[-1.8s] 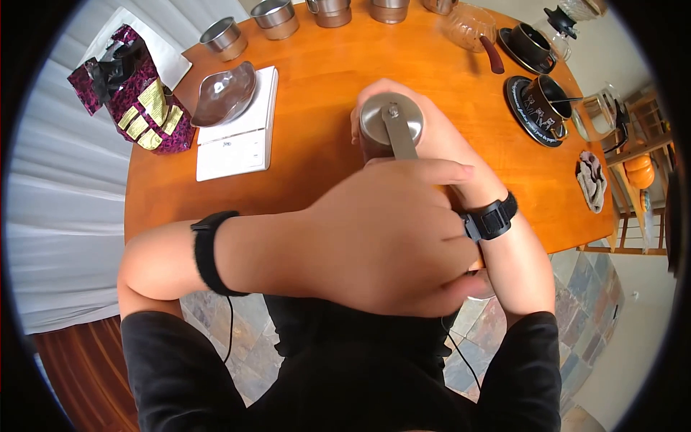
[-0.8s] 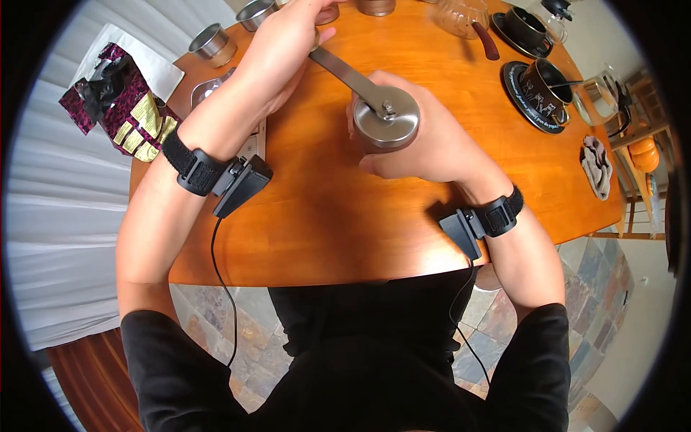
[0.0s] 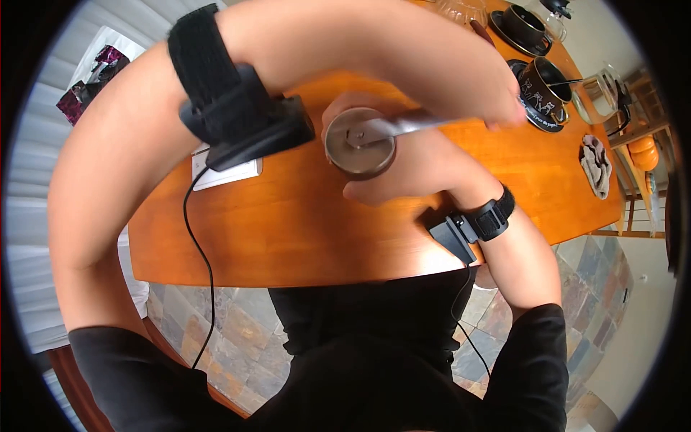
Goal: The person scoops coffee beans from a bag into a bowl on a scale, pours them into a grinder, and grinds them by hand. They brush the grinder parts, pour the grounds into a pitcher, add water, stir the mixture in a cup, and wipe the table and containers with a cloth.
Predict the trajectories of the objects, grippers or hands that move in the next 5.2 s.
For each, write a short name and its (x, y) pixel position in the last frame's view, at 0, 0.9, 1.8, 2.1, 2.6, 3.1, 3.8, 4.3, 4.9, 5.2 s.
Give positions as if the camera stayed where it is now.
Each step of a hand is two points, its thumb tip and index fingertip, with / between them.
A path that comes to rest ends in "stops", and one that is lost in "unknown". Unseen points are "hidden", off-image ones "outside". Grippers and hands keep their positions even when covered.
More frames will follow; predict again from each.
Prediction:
steel coffee grinder body with brown grip: (362, 157) (377, 148) hidden hidden (382, 144) (375, 153) (377, 148) (376, 149) (365, 155) (371, 154)
metal grinder crank handle: (412, 123) (324, 132) hidden hidden (326, 99) (412, 104) (351, 175) (336, 81) (338, 122) (339, 150)
round steel grinder lid: (360, 141) (380, 117) (384, 111) (386, 109) (388, 115) (371, 136) (378, 120) (376, 120) (359, 140) (380, 114)
left hand: (511, 136)/(467, 127) (264, 154)/(279, 130) (498, 172)/(455, 142) (437, 258)/(417, 231) (285, 85)/(250, 104) (519, 81)/(450, 67) (304, 251)/(273, 231) (322, 31)/(278, 54) (530, 158)/(476, 125) (409, 262)/(391, 245)
right hand: (353, 191)/(333, 138) (360, 166)/(351, 122) (375, 181)/(373, 139) (368, 146)/(363, 109) (370, 161)/(358, 116) (370, 190)/(347, 137) (365, 172)/(353, 127) (367, 176)/(355, 130) (368, 177)/(358, 135) (359, 168)/(350, 125)

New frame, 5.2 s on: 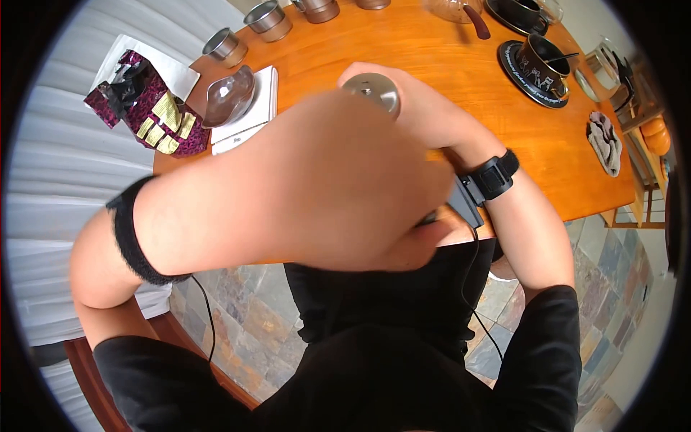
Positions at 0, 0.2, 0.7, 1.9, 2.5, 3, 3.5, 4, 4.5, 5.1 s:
steel coffee grinder body with brown grip: (369, 128) (372, 126) (372, 133) (374, 136) (367, 146) (372, 134) (377, 124) (375, 143) (378, 131) (368, 138)
metal grinder crank handle: (336, 122) (336, 139) (350, 64) (316, 99) (391, 97) (369, 124) (319, 77) (378, 54) (355, 64) (323, 81)
round steel grinder lid: (374, 92) (371, 99) (372, 105) (373, 108) (362, 132) (369, 103) (384, 81) (372, 101) (375, 83) (364, 101)
left hand: (400, 216)/(379, 195) (296, 198)/(272, 185) (350, 25)/(311, 37) (277, 88)/(252, 105) (466, 51)/(399, 48) (412, 238)/(381, 218) (281, 69)/(260, 86) (385, 33)/(355, 31) (481, 117)/(449, 92) (284, 75)/(270, 86)
right hand: (359, 141)/(348, 103) (366, 150)/(347, 106) (369, 156)/(346, 110) (371, 159)/(351, 116) (362, 171)/(336, 124) (354, 146)/(339, 108) (374, 135)/(346, 84) (374, 161)/(343, 120) (381, 135)/(346, 94) (361, 160)/(339, 113)

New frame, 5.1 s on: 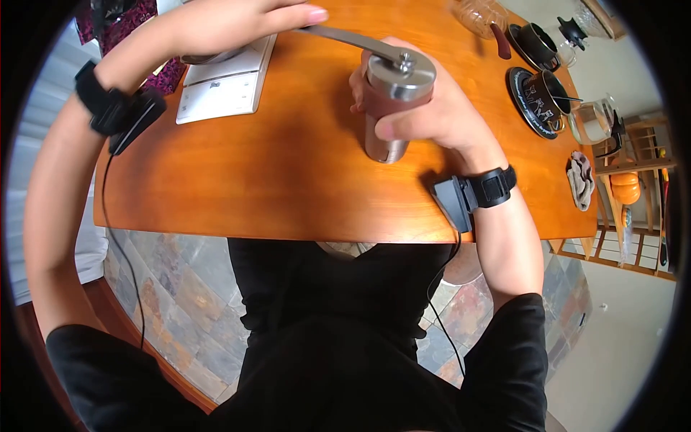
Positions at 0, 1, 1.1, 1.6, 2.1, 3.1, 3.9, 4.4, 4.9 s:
metal grinder crank handle: (351, 39) (372, 102) (344, 62) (433, 77) (404, 123) hidden (375, 49) (367, 53) (358, 57)
round steel grinder lid: (401, 72) (403, 77) (403, 72) (385, 90) (392, 88) hidden (386, 90) (398, 74) (397, 97)
left hand: (314, 18)/(285, 27) (314, 171)/(265, 137) (276, 70)/(233, 58) (495, 87)/(485, 60) (378, 241)/(353, 212) (482, 214)/(462, 164) outside (474, 250)/(455, 206) (342, 6)/(307, 27)
right hand: (380, 134)/(364, 77) (381, 139)/(369, 88) (380, 133)/(370, 81) (373, 148)/(357, 89) (372, 140)/(364, 90) (372, 143)/(362, 84) (375, 150)/(359, 92) (376, 135)/(370, 86) (375, 151)/(364, 93)

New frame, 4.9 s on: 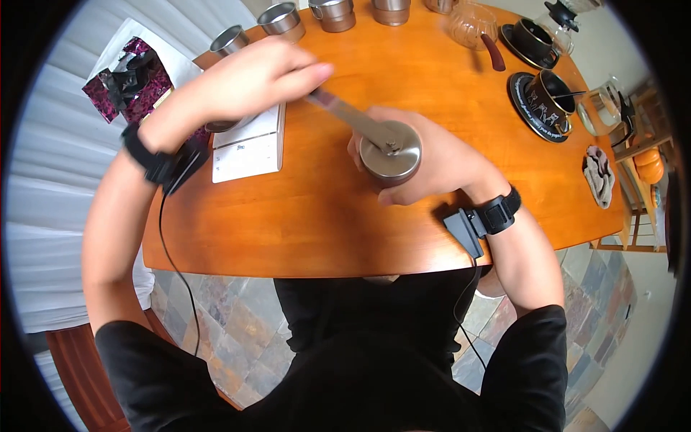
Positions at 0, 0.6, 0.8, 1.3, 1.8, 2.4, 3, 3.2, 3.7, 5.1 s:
steel coffee grinder body with brown grip: (387, 175) (388, 164) (389, 160) (388, 168) (385, 170) (381, 172) (380, 171) (380, 170) (379, 168) (383, 184)
metal grinder crank handle: (352, 117) (378, 148) (391, 164) (361, 104) (347, 118) (329, 137) (326, 136) (326, 136) (323, 135) (388, 109)
round steel grinder lid: (390, 150) (391, 146) (392, 144) (391, 137) (388, 140) (384, 143) (382, 143) (381, 142) (378, 140) (386, 158)
left hand: (325, 76)/(304, 95) (456, 221)/(456, 201) (416, 293)/(378, 272) (340, 65)/(302, 74) (509, 201)/(468, 170) (282, 128)/(261, 138) (498, 223)/(462, 183) (429, 285)/(405, 261) (277, 136)/(243, 142) (418, 51)/(362, 66)
right hand: (378, 202)/(361, 153) (377, 199)/(362, 147) (378, 197)/(361, 146) (385, 203)/(364, 153) (383, 186)/(381, 148) (379, 201)/(356, 152) (375, 196)/(363, 152) (370, 192)/(357, 149) (375, 204)/(353, 155) (381, 215)/(353, 161)

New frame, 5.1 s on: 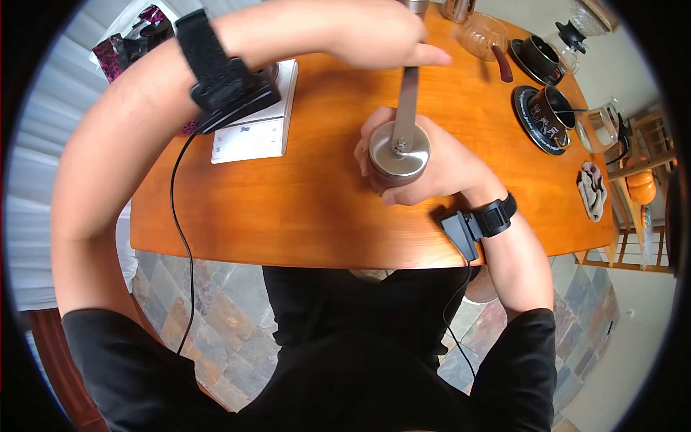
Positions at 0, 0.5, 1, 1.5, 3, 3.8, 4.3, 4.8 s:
steel coffee grinder body with brown grip: (394, 175) (393, 170) (392, 165) (394, 168) (397, 158) stops
metal grinder crank handle: (407, 103) (370, 115) (342, 125) (439, 141) (389, 106) (385, 94) (333, 54) (354, 55)
round steel grinder lid: (399, 150) (397, 130) (393, 143) (394, 146) (389, 137) (405, 128) (385, 64) (380, 101)
left hand: (443, 52)/(386, 60) (467, 279)/(441, 243) (298, 110)/(274, 119) (508, 139)/(471, 115) (371, 170)/(411, 113) (382, 191)/(416, 105) (376, 118)/(376, 44) (339, 137)/(371, 55)
right hand: (389, 205)/(367, 149) (383, 193)/(370, 143) (388, 195)/(372, 148) (386, 195)/(372, 148) (384, 195)/(355, 136) (381, 207)/(358, 133) (376, 202)/(363, 133) (369, 187)/(362, 124)

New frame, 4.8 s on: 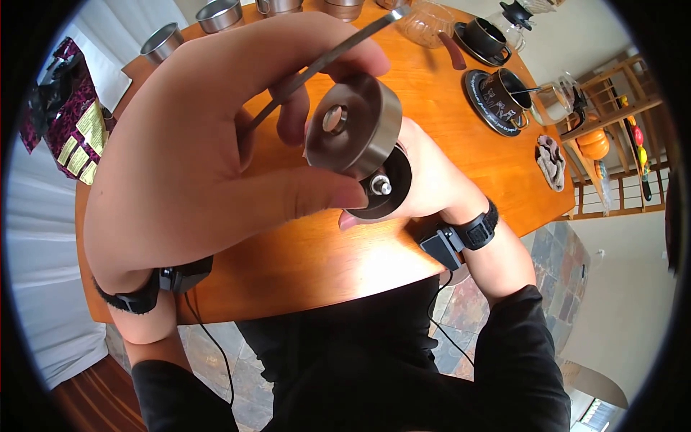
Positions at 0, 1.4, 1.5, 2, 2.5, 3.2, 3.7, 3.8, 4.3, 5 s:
steel coffee grinder body with brown grip: (376, 190) (347, 172) (350, 170) (349, 169) (348, 167) (346, 172) (368, 176) (364, 177) (351, 164) (365, 149)
metal grinder crank handle: (322, 65) (335, 88) (289, 84) (135, 219) (126, 214) (125, 218) (121, 227) (121, 227) hidden hidden
round steel grinder lid: (354, 126) (358, 139) (355, 137) (352, 136) (348, 136) (342, 143) (361, 144) (359, 141) (269, 73) (277, 122)
left hand: (302, 182)/(337, 62) (347, 140)/(340, 100) (284, 109)/(282, 129) (145, 229)/(136, 223) (131, 221)/(122, 213) (184, 229)/(164, 166) (334, 199)/(376, 163) (336, 198)/(374, 160) (280, 106)/(280, 44) (284, 141)/(271, 112)
right hand: (342, 226)/(322, 152) (342, 207)/(314, 142) (344, 209)/(318, 143) (340, 206)/(316, 141) (341, 204)/(315, 137) (340, 211)/(312, 150) (351, 219)/(332, 183) (349, 225)/(327, 185) (347, 213)/(319, 159) (370, 199)/(340, 154)

